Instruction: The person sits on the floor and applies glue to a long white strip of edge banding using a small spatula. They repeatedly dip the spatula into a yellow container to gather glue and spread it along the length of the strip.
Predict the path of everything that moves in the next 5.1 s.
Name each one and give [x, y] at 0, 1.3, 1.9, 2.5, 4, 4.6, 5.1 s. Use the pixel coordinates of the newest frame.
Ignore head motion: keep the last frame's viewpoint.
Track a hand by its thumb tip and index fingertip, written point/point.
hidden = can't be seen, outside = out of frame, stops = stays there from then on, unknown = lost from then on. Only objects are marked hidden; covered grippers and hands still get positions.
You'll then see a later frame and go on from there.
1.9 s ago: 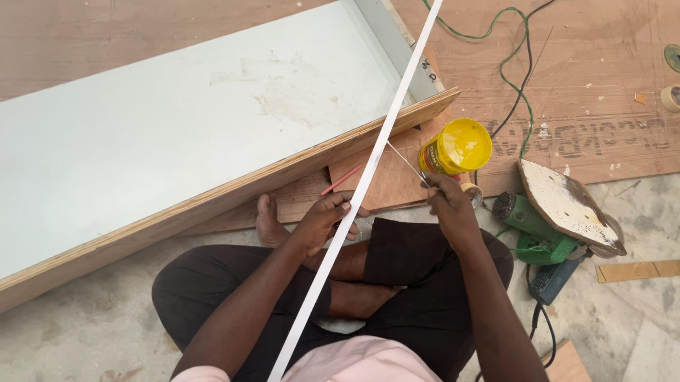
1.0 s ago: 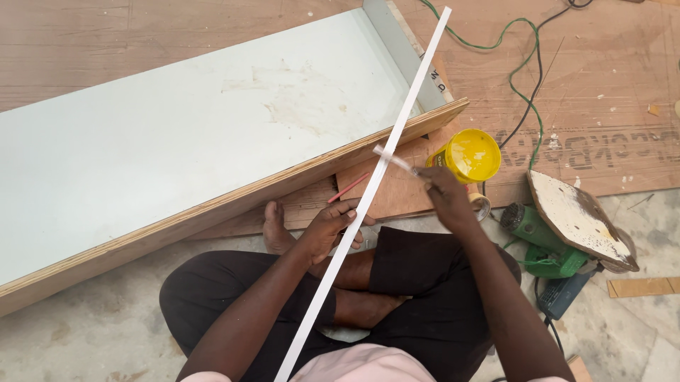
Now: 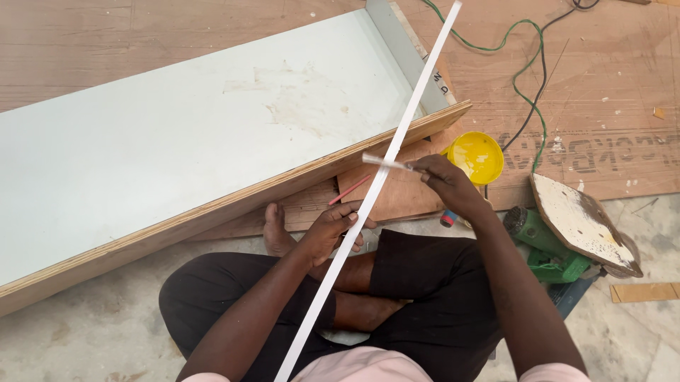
long white edge banding strip: [373, 192] [375, 196] [370, 195] [374, 199] [372, 206] stops
small thin glue spatula: [391, 163] [391, 177] [397, 200] [385, 188] [386, 195] [405, 190] [411, 175]
left hand: [357, 213]/[369, 205] [362, 215]/[373, 207] [356, 210]/[361, 211] [360, 226]/[370, 209] [356, 227]/[366, 216] [355, 230]/[365, 216] [351, 233]/[364, 222]
right hand: [425, 177]/[415, 167] [421, 197]/[411, 183] [410, 234]/[410, 215] [412, 211]/[403, 192] [397, 227]/[399, 209] [428, 217]/[418, 197] [425, 208]/[420, 189]

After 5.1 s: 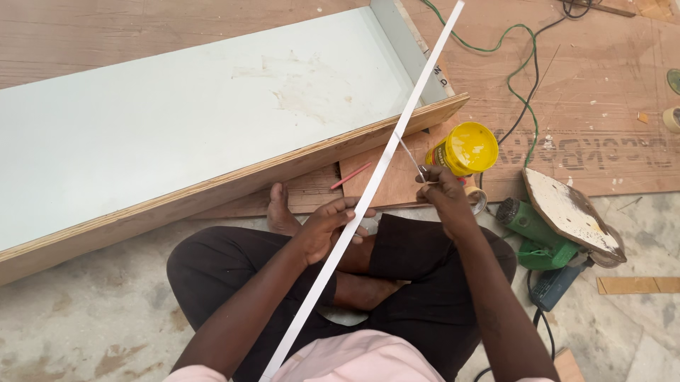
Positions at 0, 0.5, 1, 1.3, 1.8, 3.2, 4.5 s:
small thin glue spatula: [411, 158] [383, 186] [397, 203] [399, 180] [388, 178] [383, 208] [373, 195]
right hand: [424, 190]/[419, 171] [400, 217]/[396, 198] [416, 233]/[414, 216] [419, 207]/[414, 187] [398, 211]/[398, 191] [403, 234]/[402, 217] [374, 221]/[378, 206]

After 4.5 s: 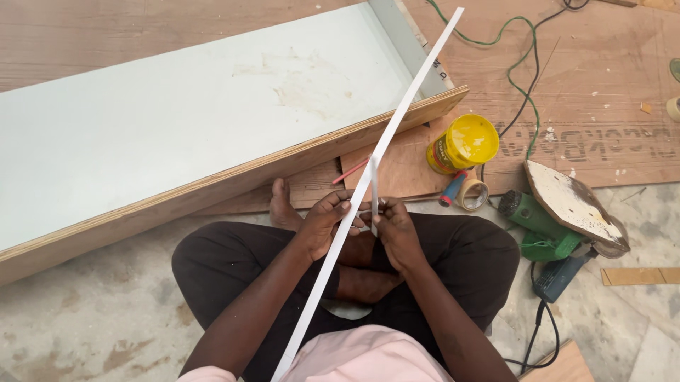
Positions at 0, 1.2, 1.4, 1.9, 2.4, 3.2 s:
long white edge banding strip: [363, 184] [360, 184] [371, 158] [388, 137] stops
small thin glue spatula: [374, 191] [416, 152] [414, 145] [417, 142] [424, 129] [460, 144]
left hand: [350, 202]/[358, 196] [366, 173]/[372, 160] [365, 166]/[372, 157] [374, 160]/[379, 155] [362, 192]/[369, 182] [356, 192]/[363, 185]
right hand: [375, 216]/[378, 202] [427, 188]/[430, 169] [423, 180]/[425, 164] [422, 175]/[423, 160] [434, 158]/[433, 137] [465, 144]/[458, 144]

